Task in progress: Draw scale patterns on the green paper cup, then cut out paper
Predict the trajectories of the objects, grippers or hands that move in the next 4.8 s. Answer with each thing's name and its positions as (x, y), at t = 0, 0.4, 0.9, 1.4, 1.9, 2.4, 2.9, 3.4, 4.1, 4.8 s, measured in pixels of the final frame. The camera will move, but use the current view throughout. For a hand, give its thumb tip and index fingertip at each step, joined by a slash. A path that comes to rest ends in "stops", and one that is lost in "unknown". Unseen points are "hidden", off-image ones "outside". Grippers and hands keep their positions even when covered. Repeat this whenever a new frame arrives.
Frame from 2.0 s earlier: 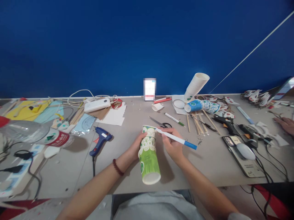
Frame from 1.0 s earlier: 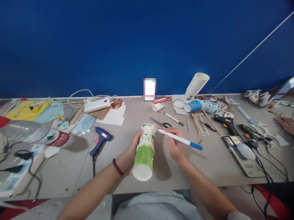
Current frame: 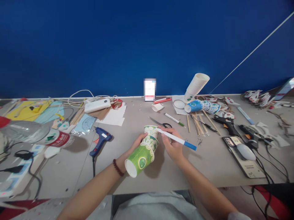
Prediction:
left hand: (149, 134)/(154, 140) (149, 134)/(154, 137) (151, 135)/(154, 133) (150, 134)/(153, 136) (149, 134)/(153, 136) (150, 134)/(154, 136) (150, 134)/(154, 135) (150, 135)/(155, 135) (151, 135)/(153, 131) (150, 135)/(154, 134)

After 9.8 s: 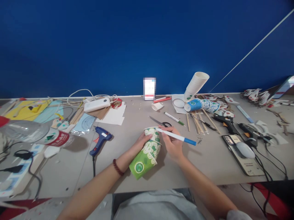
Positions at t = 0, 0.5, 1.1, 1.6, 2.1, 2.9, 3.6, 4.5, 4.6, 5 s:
white marker with blue cap: (176, 136) (177, 136) (177, 136) (177, 135) (177, 135) (179, 134) (179, 132) stops

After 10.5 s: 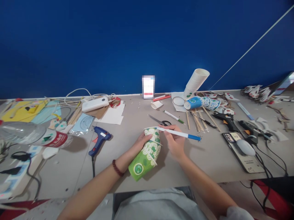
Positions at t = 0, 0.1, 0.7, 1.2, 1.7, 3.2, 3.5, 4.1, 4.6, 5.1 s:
green patterned paper cup stack: (146, 155) (146, 155) (146, 155) (146, 154) (146, 154) (146, 154) (146, 154) (143, 150) (142, 139) (144, 140)
white marker with blue cap: (178, 134) (178, 134) (179, 134) (179, 133) (179, 131) (180, 130) (181, 131) (193, 127) (174, 108) (167, 110)
left hand: (153, 134)/(156, 131) (153, 134)/(156, 131) (152, 134)/(155, 131) (153, 134)/(156, 132) (152, 134)/(155, 132) (153, 134)/(156, 133) (153, 134)/(156, 133) (146, 129)/(154, 135) (139, 123)/(150, 125) (139, 124)/(148, 128)
right hand: (165, 131)/(165, 130) (166, 131)/(165, 130) (166, 130)/(166, 130) (166, 130)/(166, 129) (167, 129)/(166, 129) (168, 128)/(167, 129) (168, 128)/(167, 129) (179, 124)/(178, 123) (161, 109)/(160, 107) (155, 112)/(155, 112)

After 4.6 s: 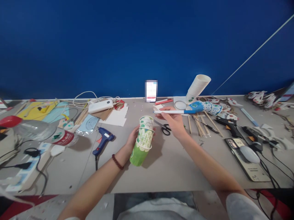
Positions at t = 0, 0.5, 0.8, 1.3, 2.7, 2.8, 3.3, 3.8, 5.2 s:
green patterned paper cup stack: (143, 141) (145, 142) (145, 143) (149, 146) stops
white marker with blue cap: (175, 112) (168, 114) (166, 114) (165, 116) (164, 118) (164, 118) (165, 118) (165, 116) (167, 115)
left hand: (141, 125)/(152, 127) (141, 126)/(150, 131) (142, 126)/(152, 128) (144, 130)/(154, 133) stops
right hand: (162, 112)/(161, 111) (156, 115)/(156, 115) (155, 116)/(154, 116) (154, 120)/(153, 119) (154, 121)/(153, 121) (155, 122)/(153, 121) (155, 122)/(154, 121) (155, 121)/(154, 121) (157, 120)/(156, 120)

